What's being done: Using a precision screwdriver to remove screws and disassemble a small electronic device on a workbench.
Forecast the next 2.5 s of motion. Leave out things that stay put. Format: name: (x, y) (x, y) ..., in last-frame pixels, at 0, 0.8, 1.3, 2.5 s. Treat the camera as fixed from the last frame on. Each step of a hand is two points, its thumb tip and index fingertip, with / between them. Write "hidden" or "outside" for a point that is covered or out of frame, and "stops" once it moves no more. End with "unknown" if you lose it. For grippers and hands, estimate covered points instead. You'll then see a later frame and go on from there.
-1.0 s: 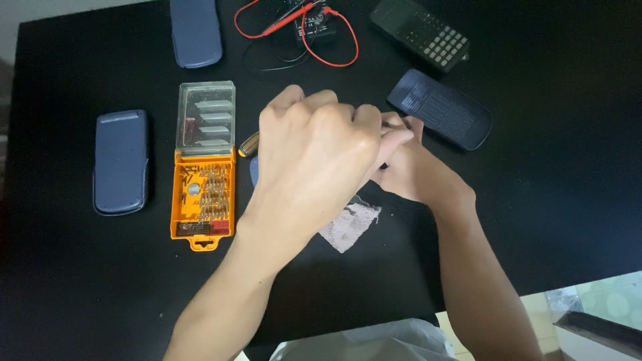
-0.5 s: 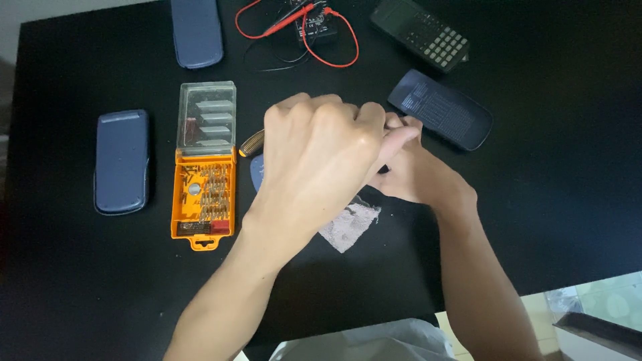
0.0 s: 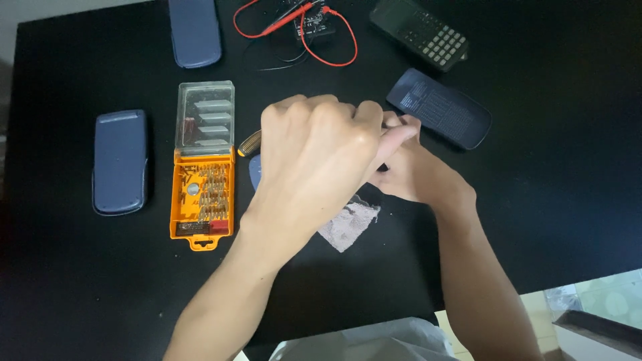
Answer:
left hand: (412, 126)/(360, 126) (413, 116)/(337, 128) (409, 112)/(338, 124) (376, 139)/(367, 126)
right hand: (360, 173)/(359, 127) (371, 163)/(354, 151) (360, 162)/(354, 167) (360, 163)/(354, 184)

